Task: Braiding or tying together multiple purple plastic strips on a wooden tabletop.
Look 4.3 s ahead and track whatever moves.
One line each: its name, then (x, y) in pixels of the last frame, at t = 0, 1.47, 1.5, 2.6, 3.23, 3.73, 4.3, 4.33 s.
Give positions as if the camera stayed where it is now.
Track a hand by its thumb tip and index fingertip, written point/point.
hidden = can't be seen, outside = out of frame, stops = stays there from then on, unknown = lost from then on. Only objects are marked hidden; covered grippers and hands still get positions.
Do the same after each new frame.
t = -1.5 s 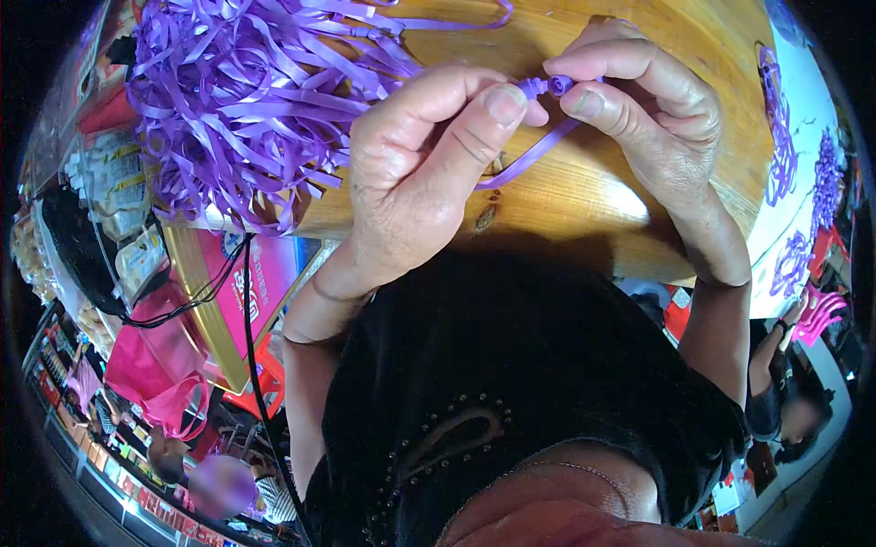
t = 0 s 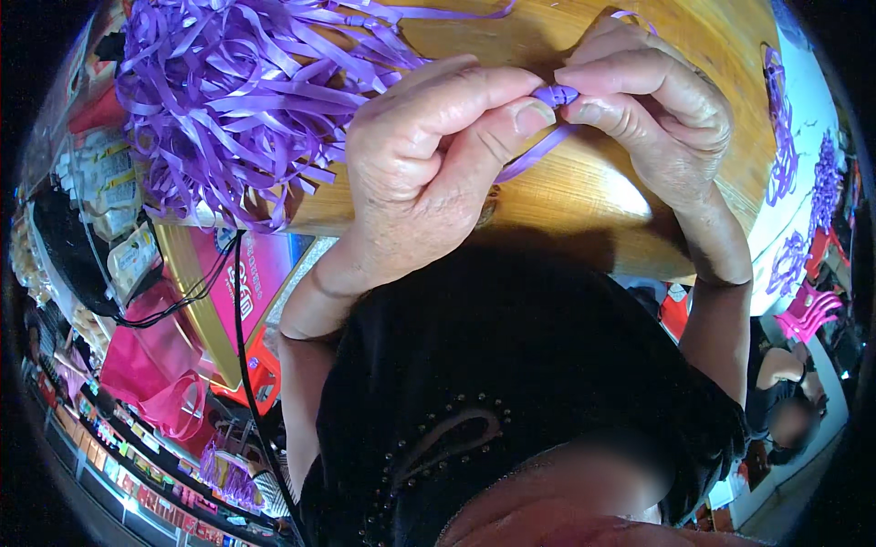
purple ribbon lanyard with clasp: (554, 96) (565, 129) (565, 129) (573, 125) (571, 186) (557, 203) (542, 157) (538, 143)
left hand: (525, 115)/(529, 81) (541, 143)/(536, 111) (542, 146)/(537, 113) (547, 146)/(540, 109) (549, 200)/(553, 168) (531, 208)/(530, 186) (526, 168)/(517, 156) (529, 156)/(518, 139)
right hand: (573, 117)/(567, 85) (579, 152)/(579, 117) (580, 154)/(579, 119) (593, 153)/(585, 98) (574, 226)/(565, 167) (569, 249)/(568, 196) (546, 168)/(568, 177) (548, 156)/(562, 165)

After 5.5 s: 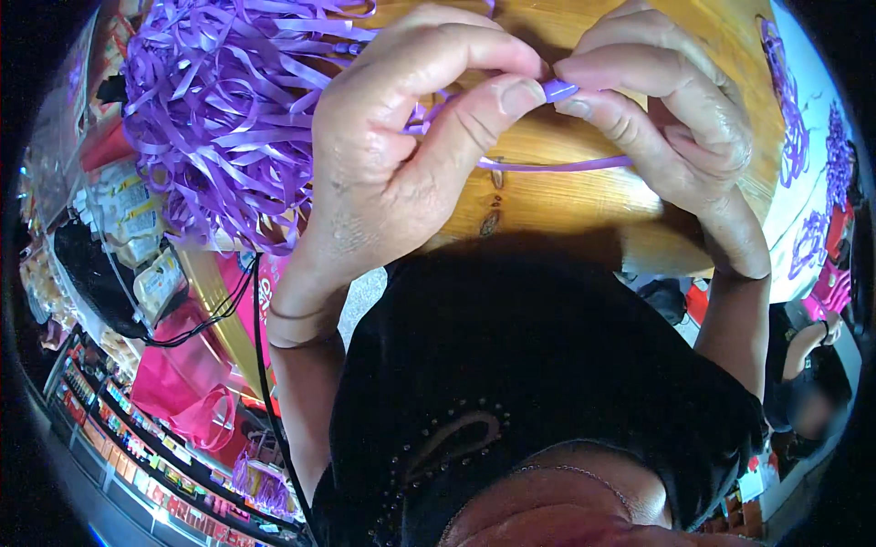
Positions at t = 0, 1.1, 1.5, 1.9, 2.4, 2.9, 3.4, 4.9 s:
purple ribbon lanyard with clasp: (557, 90) (563, 96) (584, 111) (594, 100) (607, 166) (593, 149) (569, 66) (589, 121)
left hand: (518, 84)/(526, 50) (542, 123)/(546, 87) (563, 146)/(570, 101) (578, 128)/(581, 91) (601, 185)/(588, 144) (584, 169)/(576, 144) (533, 80)/(553, 89) (572, 139)/(572, 116)
right hand: (587, 126)/(575, 85) (593, 124)/(584, 67) (596, 148)/(595, 94) (589, 143)/(608, 97) (615, 226)/(620, 147) (598, 219)/(602, 132) (606, 133)/(567, 26) (591, 149)/(599, 87)

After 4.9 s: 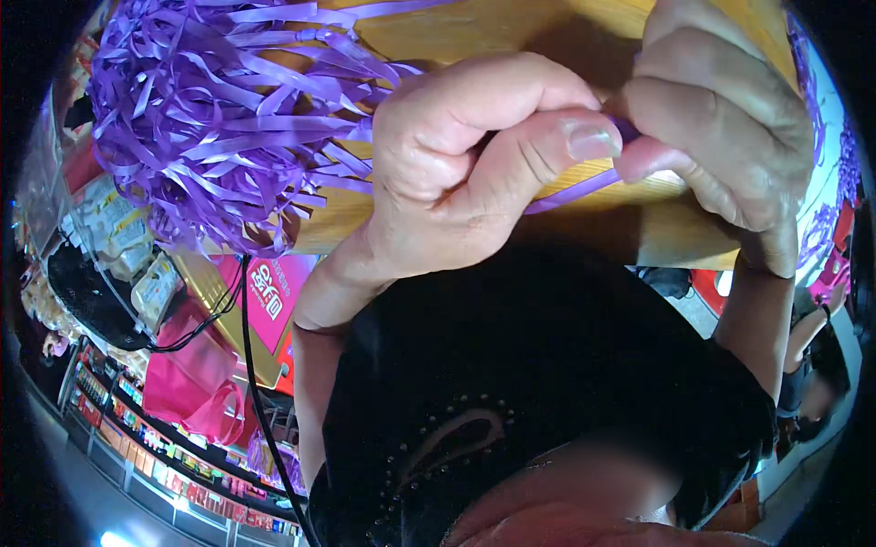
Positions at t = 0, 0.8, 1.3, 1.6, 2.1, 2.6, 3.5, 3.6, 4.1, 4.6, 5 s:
purple ribbon lanyard with clasp: (623, 130) (649, 81) (576, 52) (558, 41) (586, 81) (606, 145) (590, 235) (593, 236) (589, 184) (559, 186) (527, 233)
left hand: (601, 151)/(601, 119) (611, 175)/(603, 178) (542, 49)/(554, 82) (517, 29)/(554, 83) (559, 93)/(561, 103) (585, 146)/(579, 133) (563, 226)/(564, 233) (562, 227)/(563, 230) (566, 194)/(550, 192) (548, 205)/(532, 182) (558, 216)/(560, 204)
right hand: (621, 164)/(641, 90) (639, 208)/(632, 150) (604, 120)/(573, 25) (603, 97)/(563, 8) (620, 113)/(612, 47) (649, 172)/(655, 125) (614, 258)/(615, 223) (604, 261)/(597, 225) (617, 244)/(595, 226) (639, 192)/(625, 118) (606, 249)/(601, 210)

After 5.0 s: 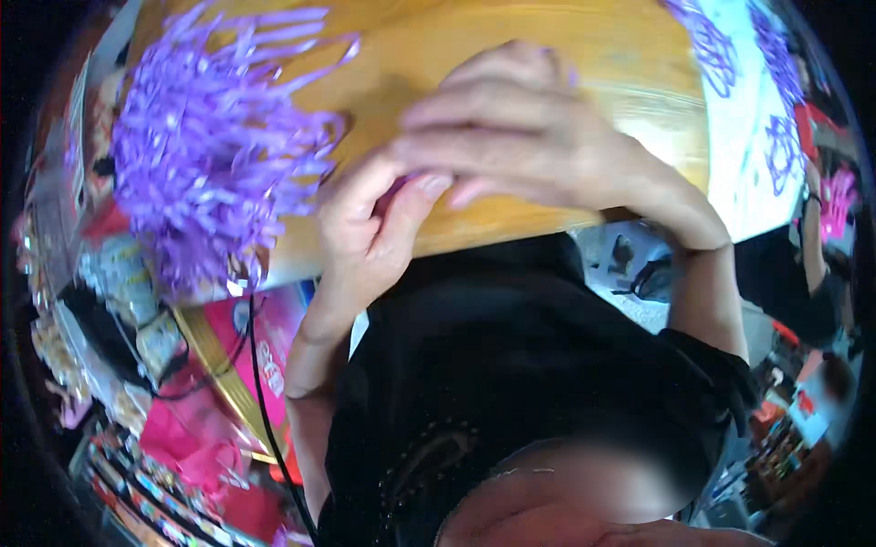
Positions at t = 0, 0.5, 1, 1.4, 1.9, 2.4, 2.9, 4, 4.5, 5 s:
purple ribbon lanyard with clasp: (400, 185) (557, 67) (637, 5) outside hidden hidden hidden hidden hidden hidden
purple ribbon lanyard with clasp: hidden hidden hidden hidden hidden hidden (180, 16) outside outside (397, 1)
left hand: (428, 172)/(425, 163) (406, 151)/(406, 119) (450, 145)/(451, 130) (453, 185)/(450, 171) (450, 194)/(438, 180) (443, 189)/(431, 177) (454, 202)/(441, 162) (234, 75)/(221, 75) outside (391, 8)/(385, 5)
right hand: (473, 180)/(428, 136) (682, 54)/(666, 40) unknown

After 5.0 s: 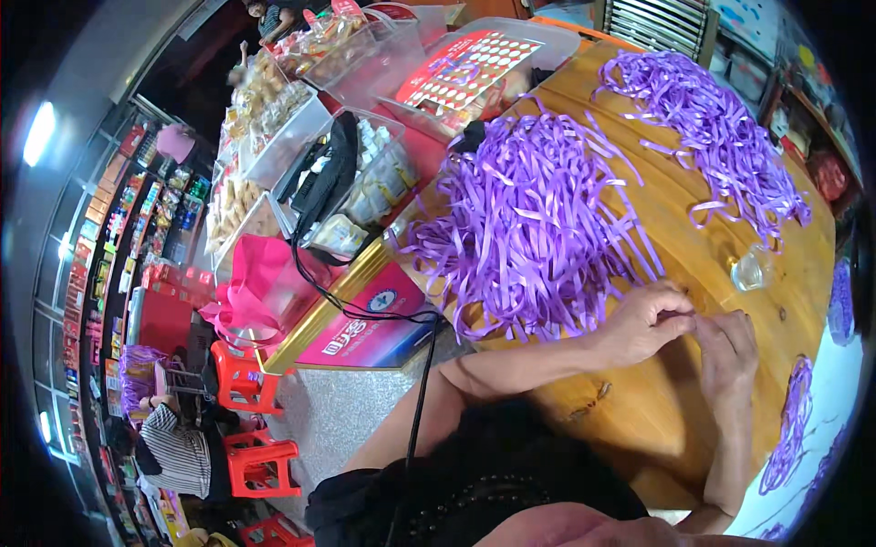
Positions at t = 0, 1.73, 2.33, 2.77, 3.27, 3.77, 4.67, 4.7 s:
purple ribbon lanyard with clasp: (691, 325) (666, 282) (665, 280) (667, 290) (673, 297) (680, 293) (677, 302) (677, 303)
left hand: (685, 323)/(684, 316) (657, 284)/(656, 280) (659, 278)/(658, 272) (660, 289)/(660, 283) (663, 295)/(664, 287) (667, 300)/(670, 286) (671, 309)/(674, 300) (669, 309)/(673, 300)
right hand: (702, 331)/(703, 319) (763, 237)/(769, 231) (753, 274)/(746, 269) (702, 301)/(702, 289) (696, 314)/(696, 297) (685, 318)/(683, 290) (681, 317)/(684, 299) (681, 317)/(684, 300)

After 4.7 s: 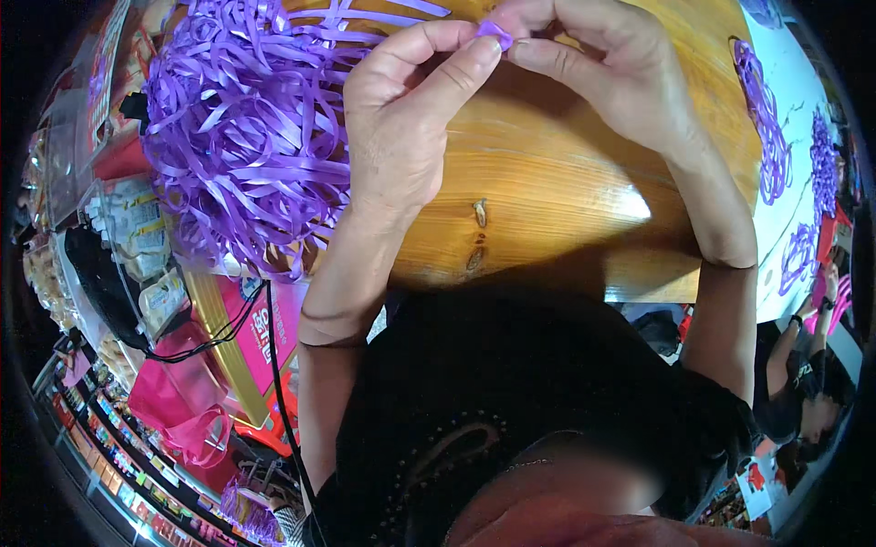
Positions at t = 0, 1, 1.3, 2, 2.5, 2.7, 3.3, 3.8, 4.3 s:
purple ribbon lanyard with clasp: (494, 34) (481, 32) (480, 28) (497, 33) (487, 34) (491, 34) (508, 34) (497, 30) (468, 33)
left hand: (488, 52)/(486, 34) (482, 41)/(475, 28) (477, 40)/(470, 29) (478, 46)/(485, 27) (463, 47)/(466, 26) (474, 50)/(477, 31) (495, 53)/(490, 32) (475, 47)/(472, 34) (449, 40)/(444, 32)
right hand: (521, 52)/(504, 21) (517, 40)/(524, 10) (534, 45)/(529, 12) (531, 26)/(519, 9) (537, 50)/(518, 24) (538, 44)/(535, 29) (576, 58)/(579, 53) (532, 28)/outside (558, 23)/(562, 7)

